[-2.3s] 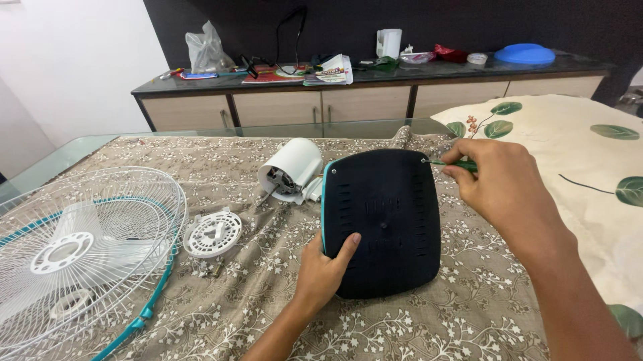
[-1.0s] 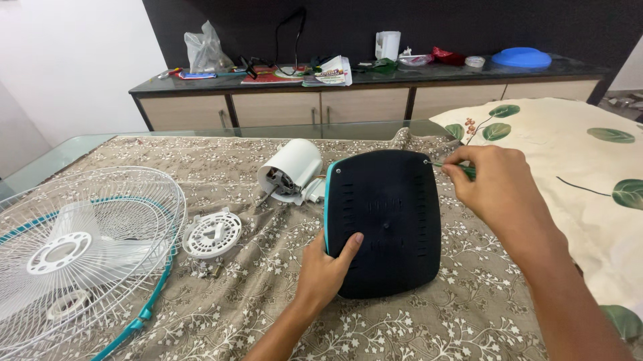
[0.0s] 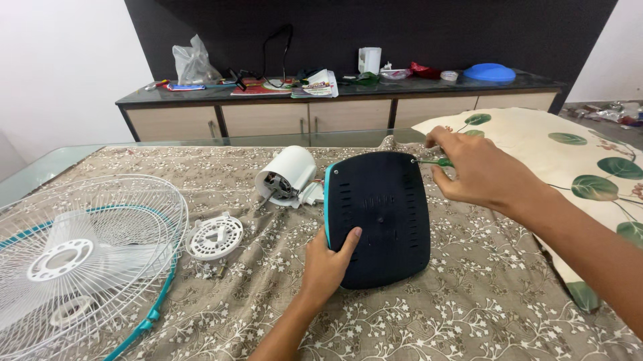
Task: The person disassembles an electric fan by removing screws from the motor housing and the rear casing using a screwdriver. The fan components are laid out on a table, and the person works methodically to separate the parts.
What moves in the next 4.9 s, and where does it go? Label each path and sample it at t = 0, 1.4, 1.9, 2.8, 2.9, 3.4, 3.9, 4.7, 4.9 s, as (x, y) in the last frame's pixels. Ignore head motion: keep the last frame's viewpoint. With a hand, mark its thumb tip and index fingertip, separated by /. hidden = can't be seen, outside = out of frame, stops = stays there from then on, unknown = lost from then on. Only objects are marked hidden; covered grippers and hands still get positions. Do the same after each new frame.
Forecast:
right hand: (435, 167)/(434, 153) (438, 164)/(441, 157) (429, 168)/(432, 163) (433, 162)/(442, 160) (433, 166)/(440, 159) (432, 168)/(436, 157) (436, 153)/(447, 155) (432, 166)/(437, 155) (427, 165)/(434, 153)

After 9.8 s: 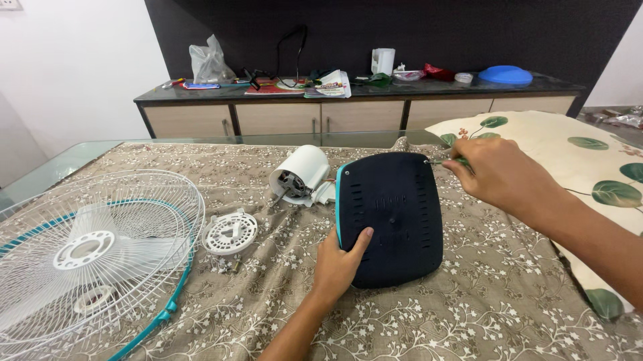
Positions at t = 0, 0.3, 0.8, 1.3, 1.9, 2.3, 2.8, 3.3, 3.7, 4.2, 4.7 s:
right hand: (440, 165)/(455, 158) (453, 171)/(455, 162) (452, 173)/(451, 166) (450, 173)/(454, 164) (447, 173)/(452, 168) (445, 174)/(452, 171) (439, 170)/(446, 164) (445, 169)/(447, 160) (445, 167)/(455, 161) (449, 169)/(441, 159) (448, 169)/(458, 162)

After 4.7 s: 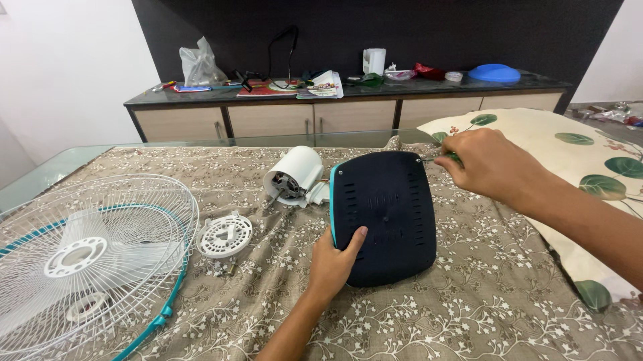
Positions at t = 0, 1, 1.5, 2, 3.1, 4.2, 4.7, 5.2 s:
green screwdriver: (449, 157) (449, 159) (451, 159) (451, 157) (433, 169) (514, 214) (512, 223) (505, 186)
right hand: (438, 166)/(448, 160) (440, 165)/(444, 163) (442, 157)/(450, 160) (437, 162)/(445, 158) (413, 162)/(419, 154) (511, 242)/(511, 235) (512, 250)/(505, 243) (487, 195)/(501, 187)

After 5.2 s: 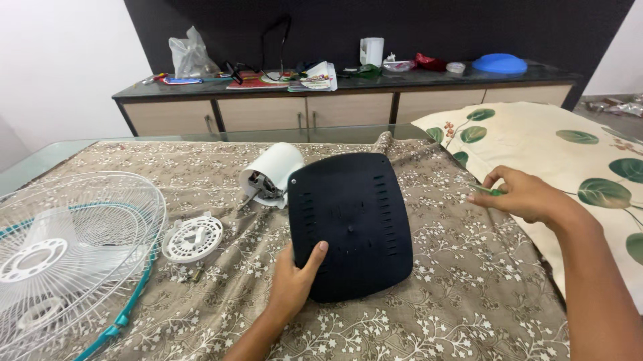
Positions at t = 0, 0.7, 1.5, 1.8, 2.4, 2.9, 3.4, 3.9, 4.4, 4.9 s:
green screwdriver: (490, 191) (312, 192) (311, 195) (310, 195) (310, 195) (310, 191) (293, 182) (299, 183) (302, 179) (293, 179)
right hand: (470, 200)/(487, 190) (312, 198)/(316, 191) (310, 205)/(312, 192) (308, 203)/(310, 191) (307, 202)/(309, 187) (307, 198)/(307, 188) (312, 192)/(300, 184) (302, 198)/(317, 186) (306, 186)/(320, 186) (318, 190)/(305, 185)

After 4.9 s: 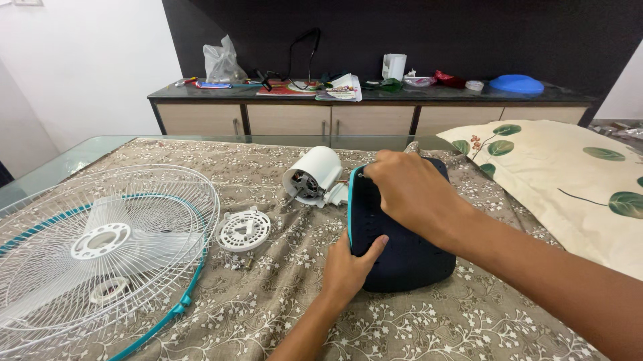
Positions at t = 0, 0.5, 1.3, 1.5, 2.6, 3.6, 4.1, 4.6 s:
green screwdriver: (367, 174) (371, 175) (373, 175) (373, 175) (378, 176) (378, 175) (373, 175) (384, 178)
right hand: (389, 185)/(377, 180) (376, 176)/(396, 180) (375, 169)/(400, 174) (376, 173)/(398, 177) (374, 182)/(394, 177) (377, 169)/(393, 169) (376, 178)/(388, 172) (384, 185)/(385, 172)

